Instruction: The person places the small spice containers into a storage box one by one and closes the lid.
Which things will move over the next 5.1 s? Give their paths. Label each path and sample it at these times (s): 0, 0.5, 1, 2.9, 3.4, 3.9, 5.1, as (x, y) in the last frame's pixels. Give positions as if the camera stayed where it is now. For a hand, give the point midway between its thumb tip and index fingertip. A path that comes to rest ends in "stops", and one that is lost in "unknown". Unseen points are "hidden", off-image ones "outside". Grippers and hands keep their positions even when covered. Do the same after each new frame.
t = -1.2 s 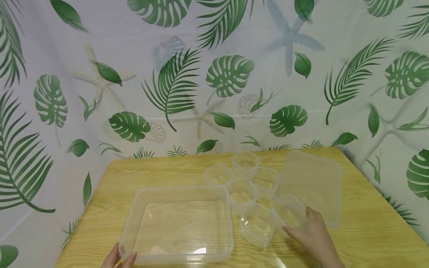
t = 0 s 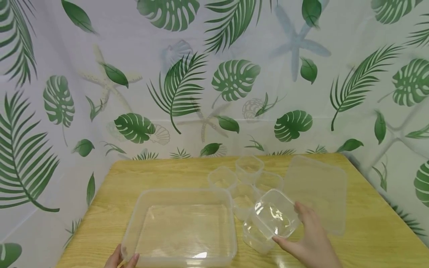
small clear plastic container: (276, 214) (252, 216) (214, 214) (192, 225) (192, 226) (192, 223) (182, 214)
right hand: (284, 212) (259, 210) (225, 207) (205, 214) (204, 214) (205, 212) (197, 208)

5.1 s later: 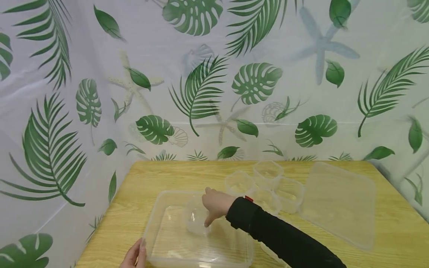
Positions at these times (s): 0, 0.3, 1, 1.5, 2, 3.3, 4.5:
small clear plastic container: (199, 216) (190, 213) (175, 211) (174, 211) stops
small clear plastic container: (286, 234) (286, 234) (286, 234) (286, 234) (286, 234) (276, 241) (278, 238)
right hand: (213, 211) (205, 207) (190, 201) (187, 201) (186, 196) (269, 213) (279, 227)

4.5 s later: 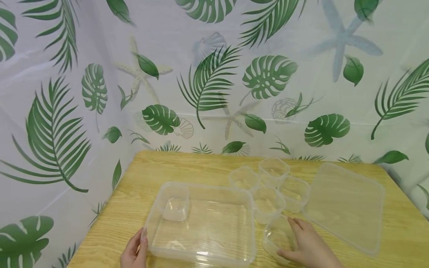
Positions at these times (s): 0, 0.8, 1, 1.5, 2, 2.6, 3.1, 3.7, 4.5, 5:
small clear plastic container: (282, 237) (297, 233) (293, 227) (240, 215) (223, 219) (226, 226) (227, 230) (227, 229) (221, 223) (213, 213)
right hand: (283, 227) (301, 222) (296, 217) (249, 204) (228, 207) (231, 213) (231, 215) (234, 217) (232, 211) (225, 202)

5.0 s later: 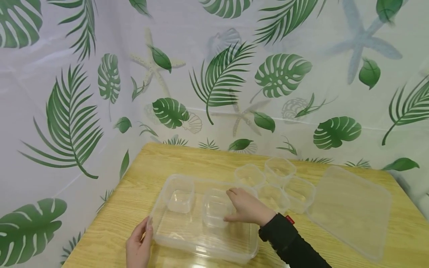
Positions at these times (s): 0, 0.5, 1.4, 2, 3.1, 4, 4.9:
small clear plastic container: (218, 208) (212, 204) (211, 201) (209, 201) stops
right hand: (231, 199) (226, 195) (225, 193) (226, 197) (253, 184) (272, 196) (277, 200)

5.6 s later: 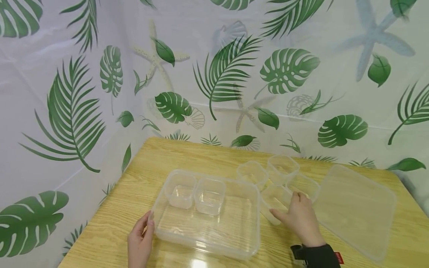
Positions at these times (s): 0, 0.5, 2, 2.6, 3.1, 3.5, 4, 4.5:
small clear plastic container: (276, 203) (276, 203) (257, 195) (243, 205) (240, 210) stops
right hand: (282, 195) (281, 195) (268, 193) (253, 201) (250, 204) stops

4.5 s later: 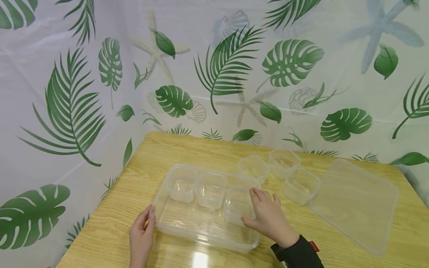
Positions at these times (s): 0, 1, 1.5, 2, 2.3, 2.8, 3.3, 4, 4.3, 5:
small clear plastic container: (239, 205) (240, 196) stops
small clear plastic container: (301, 185) (301, 185) (301, 185) (301, 185) (301, 185) (299, 185) (298, 187) (297, 194) stops
right hand: (249, 197) (250, 190) (250, 190) (258, 185) (282, 180) (305, 178) (305, 183) (302, 198) (304, 188) (303, 189)

